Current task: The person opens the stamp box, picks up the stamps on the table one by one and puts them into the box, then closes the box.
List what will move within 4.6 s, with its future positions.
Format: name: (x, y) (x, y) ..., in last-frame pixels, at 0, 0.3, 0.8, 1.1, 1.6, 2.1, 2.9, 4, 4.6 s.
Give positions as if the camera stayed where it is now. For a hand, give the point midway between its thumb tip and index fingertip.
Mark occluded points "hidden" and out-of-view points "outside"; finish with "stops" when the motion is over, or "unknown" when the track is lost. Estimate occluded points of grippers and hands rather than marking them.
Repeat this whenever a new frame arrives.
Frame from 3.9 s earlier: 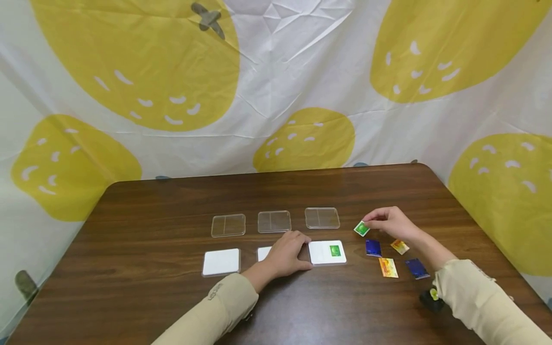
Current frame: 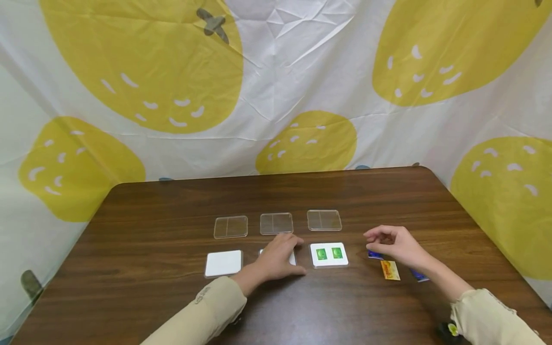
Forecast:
left hand: (306, 252) (291, 252) (269, 254) stops
right hand: (364, 237) (373, 237) (392, 240) (403, 243) (408, 241) (402, 239) stops

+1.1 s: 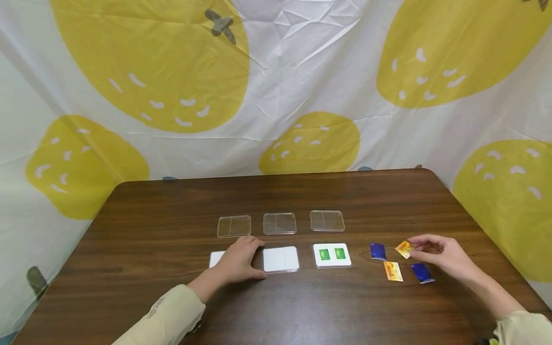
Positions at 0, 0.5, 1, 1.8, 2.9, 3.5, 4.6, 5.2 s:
orange and yellow stamp: (405, 249) (405, 249) (405, 248) (405, 248) (405, 247) (406, 249) (400, 238) (363, 235)
right hand: (406, 244) (410, 242) (404, 240) (402, 241) (402, 242) (403, 242) (401, 233) (367, 227)

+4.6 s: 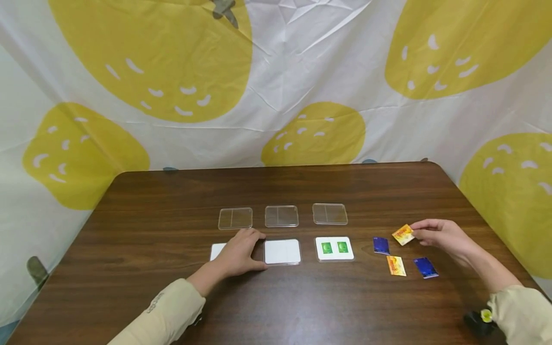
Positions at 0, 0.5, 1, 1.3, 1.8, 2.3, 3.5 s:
orange and yellow stamp: (404, 234) (366, 230) (323, 232) (309, 240) (292, 249) stops
right hand: (405, 228) (370, 222) (329, 225) (315, 229) (296, 237) stops

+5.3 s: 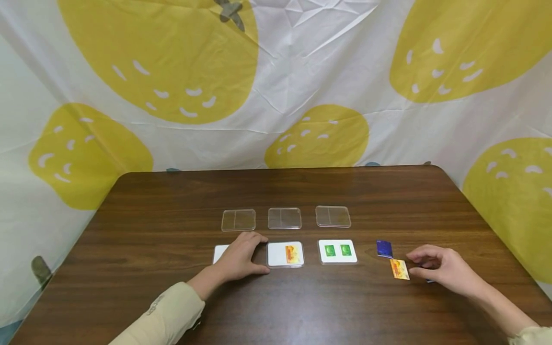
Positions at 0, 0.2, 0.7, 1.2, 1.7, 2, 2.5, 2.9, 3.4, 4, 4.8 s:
orange and yellow stamp: (399, 269) (399, 269) (399, 269) (399, 269) (400, 271) (402, 271) (395, 267) (378, 260) (335, 250) (301, 246) (278, 250)
right hand: (404, 259) (402, 260) (399, 262) (399, 261) (401, 259) (402, 257) (400, 255) (384, 249) (344, 239) (310, 235) (288, 238)

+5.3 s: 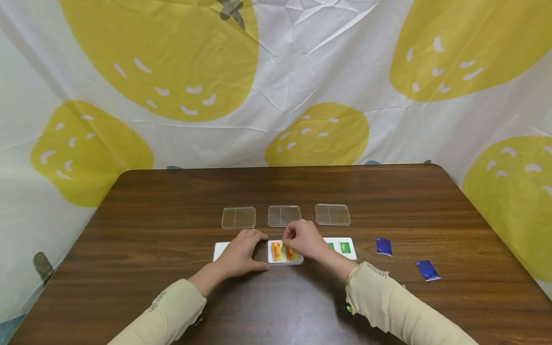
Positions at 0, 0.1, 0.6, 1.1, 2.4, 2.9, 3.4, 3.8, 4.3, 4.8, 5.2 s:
right hand: (288, 238) (288, 238) (288, 237) (286, 239) (312, 236) (336, 236) (361, 235) (394, 238) (425, 251) (422, 258) (421, 260)

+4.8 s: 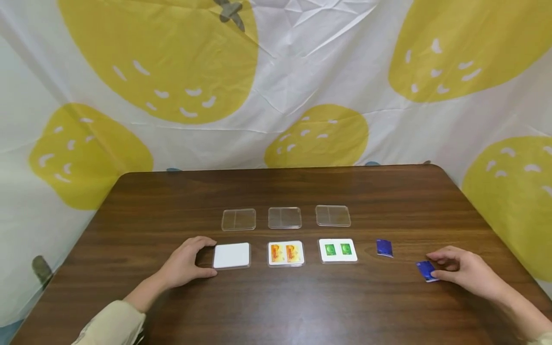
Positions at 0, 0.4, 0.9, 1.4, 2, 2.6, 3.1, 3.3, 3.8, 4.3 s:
dark blue stamp: (428, 271) (426, 271) (426, 270) (426, 268) (425, 270) (426, 270) (425, 267) (424, 265) (421, 261) (422, 258)

